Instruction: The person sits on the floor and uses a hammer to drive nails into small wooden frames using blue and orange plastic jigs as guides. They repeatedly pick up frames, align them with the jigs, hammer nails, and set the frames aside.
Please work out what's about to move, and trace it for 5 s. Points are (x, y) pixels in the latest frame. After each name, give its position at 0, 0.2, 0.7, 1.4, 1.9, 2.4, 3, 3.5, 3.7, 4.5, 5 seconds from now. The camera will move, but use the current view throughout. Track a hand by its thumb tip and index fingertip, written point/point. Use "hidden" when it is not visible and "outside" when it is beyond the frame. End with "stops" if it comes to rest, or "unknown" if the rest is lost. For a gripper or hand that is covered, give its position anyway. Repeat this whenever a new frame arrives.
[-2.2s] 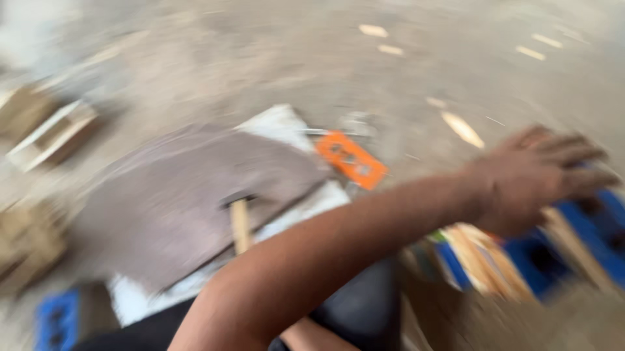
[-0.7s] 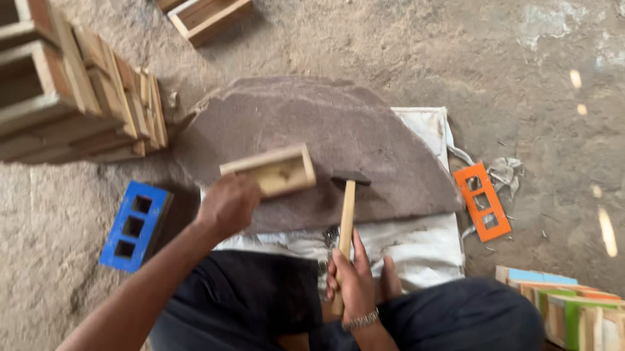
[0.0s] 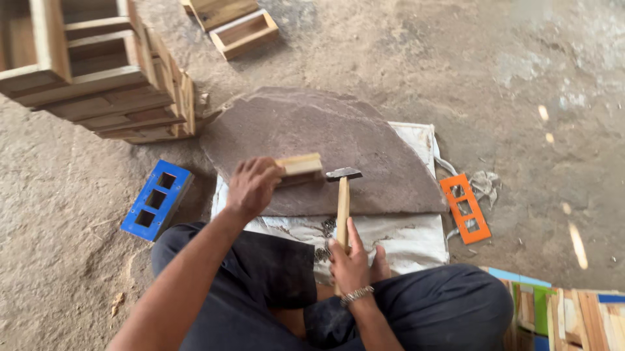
hammer with wooden handle: (343, 213) (356, 183) (344, 203) (278, 204) (335, 189) (340, 196) (349, 190) (332, 191) stops
small open wooden box frame: (285, 170) (288, 172) (287, 170) (312, 166) (286, 180) (286, 180) (286, 180) (291, 186) (291, 187) (288, 188) (285, 182)
blue plate with three square holes: (156, 199) (156, 199) (156, 199) (156, 199) (156, 199) (152, 192) (285, 178) (290, 182) (290, 185) (288, 186) (285, 180)
left hand: (277, 182)/(280, 171) (279, 181)/(283, 172) (276, 183)/(277, 166) (292, 186)/(282, 168) (241, 168)/(220, 153) (171, 205)/(142, 185) (282, 200)/(274, 157) (272, 206)/(258, 197) (278, 209)/(258, 191) (256, 210)/(255, 176) (273, 202)/(247, 159)
right hand: (331, 241)/(350, 218) (353, 235)/(373, 207) (351, 242)/(367, 215) (314, 248)/(317, 214) (353, 202)/(365, 182) (346, 207)/(354, 191) (342, 216)/(363, 202) (313, 192)/(341, 162) (306, 206)/(336, 171) (329, 202)/(311, 153) (335, 211)/(351, 165)

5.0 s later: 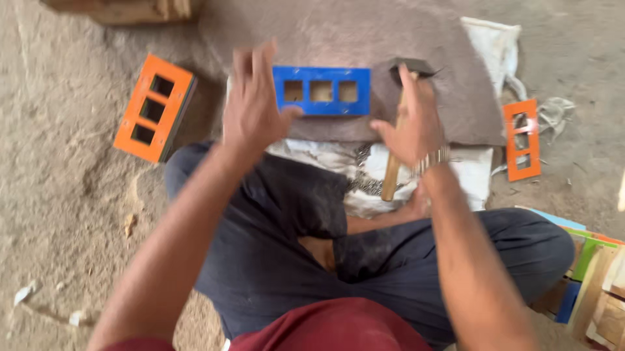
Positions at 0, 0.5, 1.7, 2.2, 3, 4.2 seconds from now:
hammer with wooden handle: (399, 127) (412, 120) (409, 117) (422, 121) (422, 123) (419, 109)
left hand: (301, 115)/(269, 54) (355, 189)/(354, 183) (349, 182)/(352, 175) (351, 182)/(351, 174) (361, 182)/(356, 177) (344, 78)/(344, 73)
right hand: (374, 131)/(406, 72) (378, 155)/(400, 138) (377, 139)/(384, 126) (378, 147)/(385, 131) (377, 149)/(386, 134) (405, 139)/(396, 128)

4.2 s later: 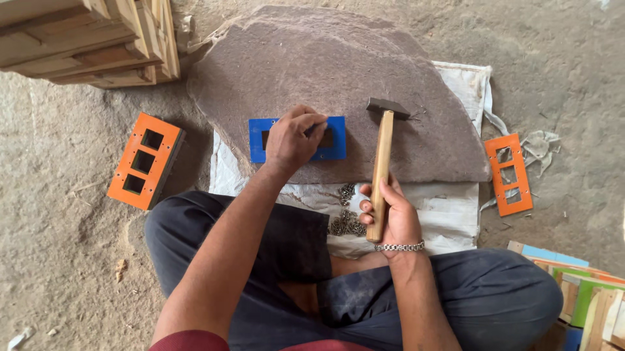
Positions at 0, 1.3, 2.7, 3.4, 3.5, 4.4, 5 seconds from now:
hammer with wooden handle: (382, 161) (363, 154) (357, 152) (391, 157) (400, 169) stops
left hand: (323, 124)/(323, 119) (324, 118)/(308, 101) (313, 114)/(306, 100) (312, 107)/(302, 84) (293, 134)/(284, 89) (351, 225)/(355, 212) (350, 210)/(352, 210)
right hand: (385, 180)/(378, 168) (363, 207)/(379, 175) (358, 197)/(375, 166) (381, 210)/(403, 178) (386, 208)/(411, 179) (393, 187)/(397, 172) (392, 187)/(394, 173)

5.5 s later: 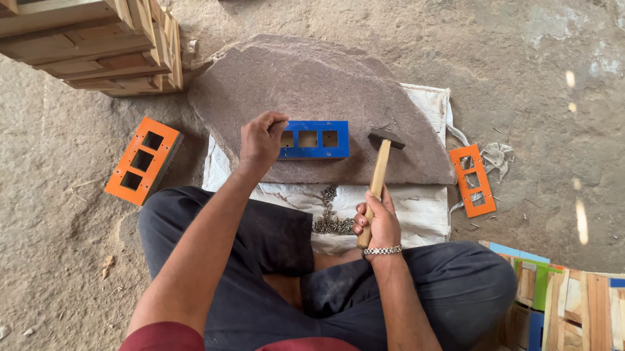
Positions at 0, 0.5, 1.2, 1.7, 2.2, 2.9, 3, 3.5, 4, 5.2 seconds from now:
hammer with wooden handle: (378, 178) (378, 169) (328, 163) (318, 156) (323, 154) (318, 160) (323, 153) (312, 152) (348, 157) (373, 170)
blue plate with three square holes: (308, 139) (308, 139) (308, 139) (308, 139) (308, 139) (308, 139) (308, 139) (308, 139) (302, 138) (292, 136)
left hand: (285, 120)/(284, 117) (290, 126)/(291, 122) (290, 127)/(290, 114) (291, 126)/(278, 104) (290, 127)/(277, 106) (291, 128)/(274, 100) (288, 128)/(269, 98) (278, 123)/(256, 101) (296, 128)/(289, 102) (298, 149)/(299, 112)
right hand: (370, 193)/(372, 182) (362, 202)/(385, 180) (330, 208)/(342, 176) (324, 199)/(331, 164) (326, 199)/(336, 166) (324, 201)/(331, 166) (329, 200)/(340, 166) (321, 187)/(328, 167) (345, 204)/(363, 176) (363, 191)/(376, 173)

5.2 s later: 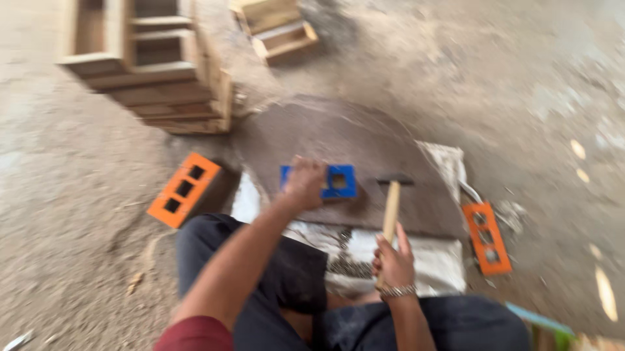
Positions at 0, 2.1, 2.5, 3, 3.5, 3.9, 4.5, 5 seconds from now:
hammer with wooden handle: (390, 219) (382, 203) (382, 217) (381, 220) (383, 217) (374, 205) (371, 200) (365, 194)
left hand: (320, 194)/(325, 161) outside (321, 183)/(322, 179) (333, 165)/(333, 161) (337, 170)/(339, 165) (340, 168)/(343, 165) (340, 169)/(341, 156) (339, 167)/(332, 144)
right hand: (380, 239)/(393, 223) (369, 217)/(379, 201) (370, 236)/(387, 220) (370, 238)/(387, 223) (370, 242)/(390, 224) (365, 239)/(386, 214) (364, 240)/(380, 213) (357, 225)/(367, 198)

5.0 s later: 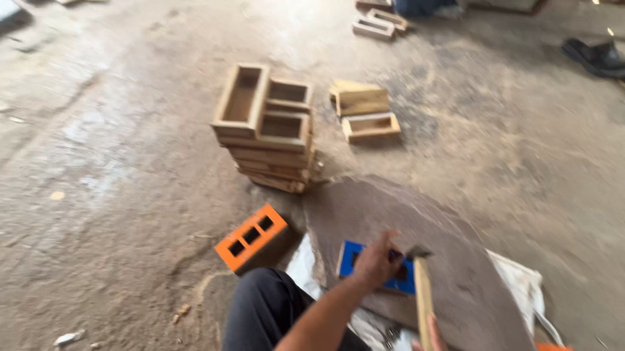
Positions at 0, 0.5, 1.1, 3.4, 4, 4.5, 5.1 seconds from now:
hammer with wooden handle: (423, 297) (423, 300) (438, 298) hidden (439, 310) (440, 313) (439, 329)
left hand: (399, 260)/(397, 234) (396, 254)/(395, 226) (389, 252)/(391, 230) (310, 280)/(313, 278) (402, 343)/(400, 339) (399, 344)/(394, 340) (373, 288)/(375, 286)
right hand: (408, 330)/(424, 302) (405, 322)/(424, 294) (433, 337)/(458, 320) unknown

